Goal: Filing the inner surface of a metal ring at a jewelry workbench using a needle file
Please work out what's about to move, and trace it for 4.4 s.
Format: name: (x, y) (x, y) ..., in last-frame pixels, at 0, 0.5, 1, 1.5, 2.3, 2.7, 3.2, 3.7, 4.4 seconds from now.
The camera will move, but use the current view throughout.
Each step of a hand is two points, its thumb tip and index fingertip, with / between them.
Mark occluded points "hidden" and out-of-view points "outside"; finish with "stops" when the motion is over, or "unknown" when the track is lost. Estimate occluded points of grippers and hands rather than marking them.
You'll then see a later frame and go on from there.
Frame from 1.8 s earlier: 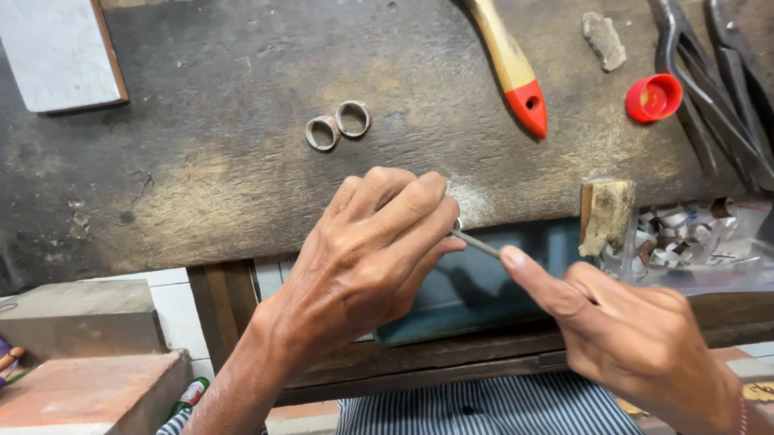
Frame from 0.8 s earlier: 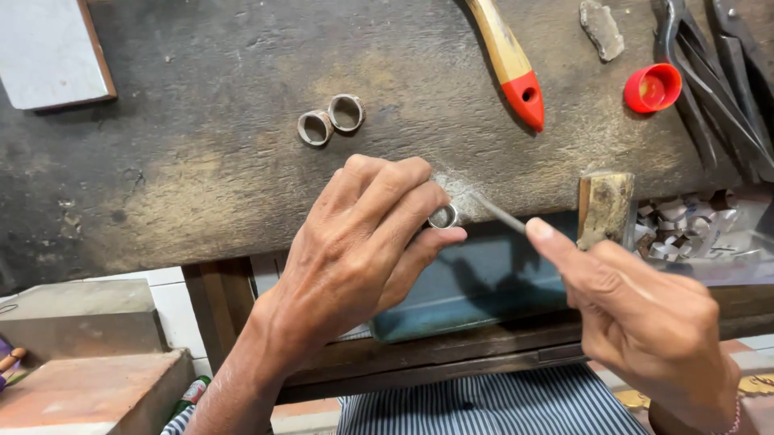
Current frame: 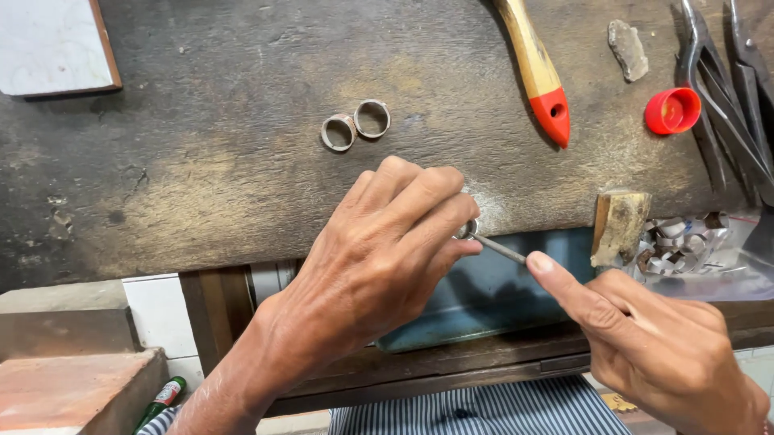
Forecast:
needle file: (504, 251) (476, 224) (496, 240) (500, 241) (476, 222) (496, 244) (493, 241) (490, 234) (491, 225)
left hand: (481, 238)/(462, 219) (478, 238)/(451, 232) (473, 244)/(450, 218) (477, 244)/(454, 218) (471, 243)/(449, 223) (473, 245)/(448, 221) (473, 247)/(452, 220) (477, 241)/(449, 222) (473, 240)/(460, 213)
right hand: (596, 295)/(545, 263) (550, 257)/(491, 228) (597, 275)/(532, 249) (621, 270)/(539, 251) (571, 246)/(491, 227) (606, 273)/(530, 251) (596, 273)/(525, 252) (584, 274)/(518, 242) (599, 244)/(524, 231)

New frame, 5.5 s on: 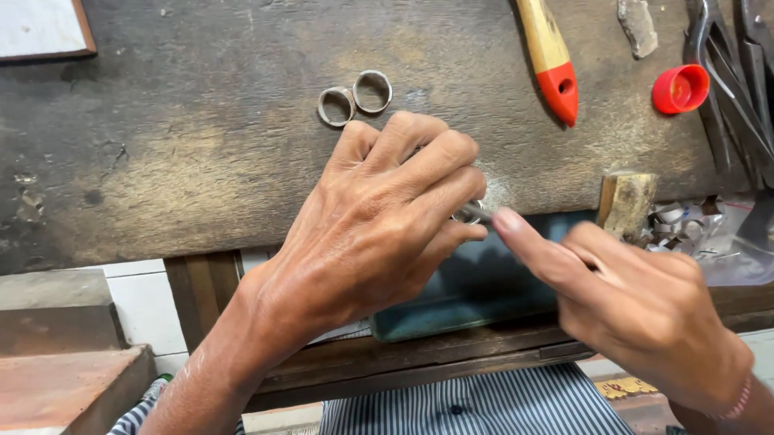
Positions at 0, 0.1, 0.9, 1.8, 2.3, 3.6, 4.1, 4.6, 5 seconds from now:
needle file: (484, 211) (475, 205) (495, 210) (480, 203) (483, 205) (506, 223) (504, 220) (499, 219) (506, 226)
left hand: (477, 221)/(458, 200) (471, 214)/(459, 202) (493, 225)/(465, 196) (487, 209)/(454, 199) (482, 225)/(463, 193) (485, 221)/(461, 202) (486, 219)/(460, 199) (490, 215)/(460, 197) (488, 222)/(464, 197)
right hand: (572, 249)/(508, 220) (547, 233)/(488, 205) (601, 233)/(534, 215) (560, 224)/(495, 203) (580, 224)/(508, 207) (619, 257)/(546, 228) (618, 247)/(542, 227) (603, 252)/(532, 226) (619, 249)/(549, 231)

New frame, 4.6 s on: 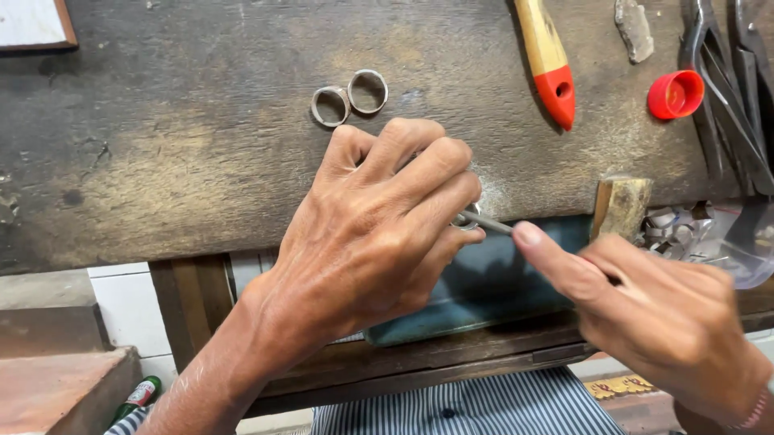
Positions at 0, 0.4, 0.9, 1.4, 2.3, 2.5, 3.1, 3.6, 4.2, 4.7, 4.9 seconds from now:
needle file: (492, 225) (499, 231) (494, 228) (491, 228) (500, 232) (482, 213) (472, 210) (476, 209) (485, 216) (485, 218) (512, 229)
right hand: (594, 259)/(525, 232) (610, 256)/(541, 237) (592, 265)/(530, 238) (598, 257)/(521, 237) (588, 263)/(541, 238) (580, 236)/(498, 216) (524, 240)/(490, 204) (594, 224)/(495, 206) (563, 237)/(505, 213) (589, 235)/(509, 218) (629, 259)/(560, 237)

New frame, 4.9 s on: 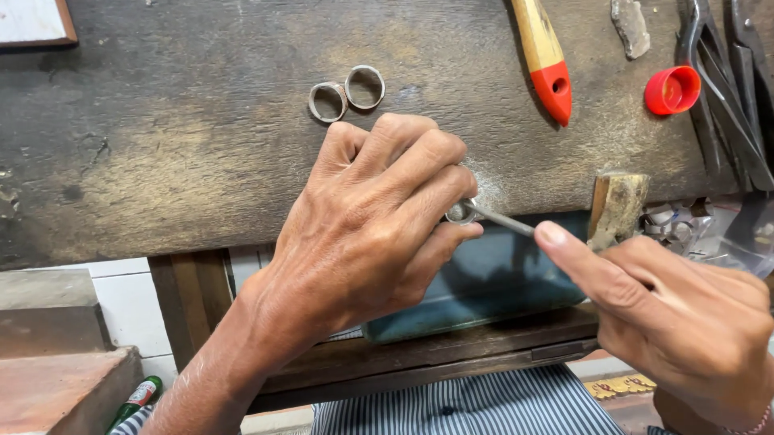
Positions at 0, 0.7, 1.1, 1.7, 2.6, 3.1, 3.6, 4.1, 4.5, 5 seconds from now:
patterned silver ring: (461, 211) (466, 212) (465, 211) (493, 228) (548, 272) (544, 267) (542, 265) (543, 266) (541, 265) (535, 261)
needle file: (505, 221) (479, 214) (487, 218) (598, 253) (567, 260) (567, 246) (567, 241) (565, 241) (564, 243) (549, 246)
left hand: (484, 222)/(457, 197) (478, 214)/(448, 202) (480, 219)/(450, 196) (509, 238)/(494, 215) (558, 305)/(559, 257) (557, 304)/(552, 255) (552, 300)/(549, 253) (559, 300)/(548, 265) (555, 297)/(545, 262) (549, 296)/(544, 253)
right hand: (621, 250)/(552, 228) (585, 238)/(501, 215) (596, 246)/(516, 229) (597, 274)/(592, 247) (558, 279)/(554, 271) (561, 272)/(554, 264) (564, 272)/(552, 263) (561, 270)/(551, 261) (560, 270)/(551, 261) (549, 271)/(544, 261)

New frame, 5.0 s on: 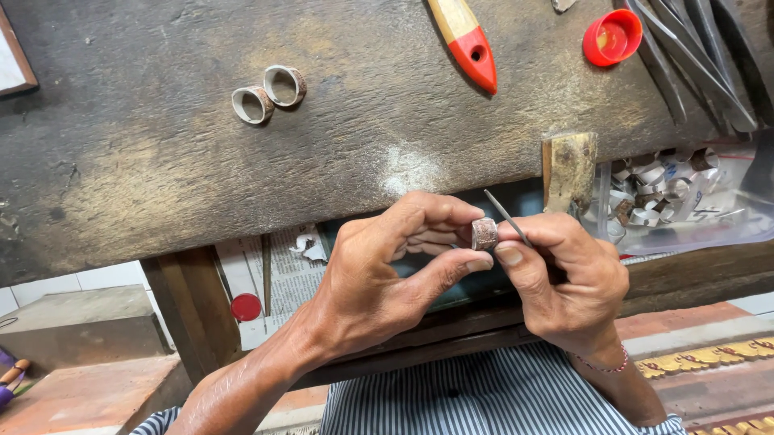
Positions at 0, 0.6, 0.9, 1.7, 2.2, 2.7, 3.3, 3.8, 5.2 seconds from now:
patterned silver ring: (484, 233) (479, 232) (478, 232) (489, 243) (485, 244) (478, 243) (437, 210) (422, 201) (422, 199)
needle file: (508, 217) (499, 222) (497, 227) (522, 213) (496, 210) (500, 210) (490, 201) (483, 189) (455, 188)
left hand: (481, 265)/(476, 223) (472, 256)/(470, 214) (471, 253)/(470, 216) (475, 259)/(479, 229) (479, 269)/(473, 242) (479, 266)/(486, 213) (445, 233)/(437, 186) (432, 227)/(415, 174) (432, 225)/(418, 175)
right hand: (510, 243)/(505, 233) (504, 242)/(503, 231) (504, 242)/(505, 234) (520, 229)/(510, 222) (503, 230)/(497, 216) (508, 231)/(508, 212) (504, 233)/(513, 199) (505, 234)/(505, 183) (482, 229)/(478, 189)

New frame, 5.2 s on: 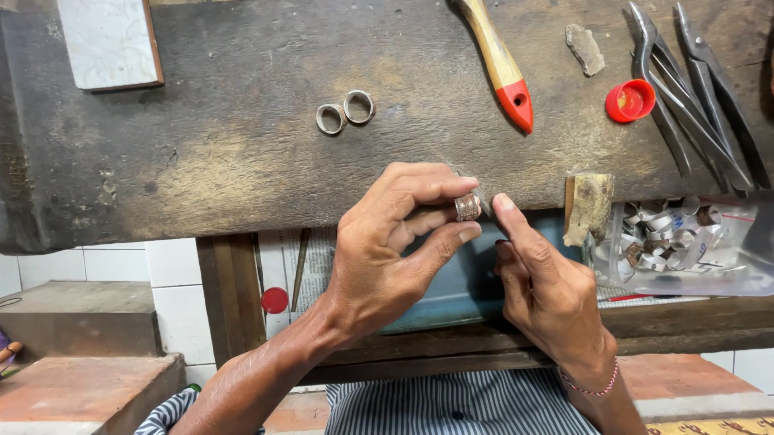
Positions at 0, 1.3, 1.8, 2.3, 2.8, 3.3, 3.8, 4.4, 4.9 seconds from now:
patterned silver ring: (468, 207) (461, 210) (462, 208) (463, 209) (462, 204) (455, 200) (450, 201) (449, 198) (446, 196)
needle file: (487, 208) (480, 198) (481, 195) (481, 195) (481, 197) (474, 191) stops
left hand: (472, 230)/(469, 185) (466, 227)/(463, 184) (470, 228)/(463, 182) (472, 230)/(465, 182) (468, 228)/(464, 182) (460, 223)/(457, 180) (465, 229)/(438, 190) stops

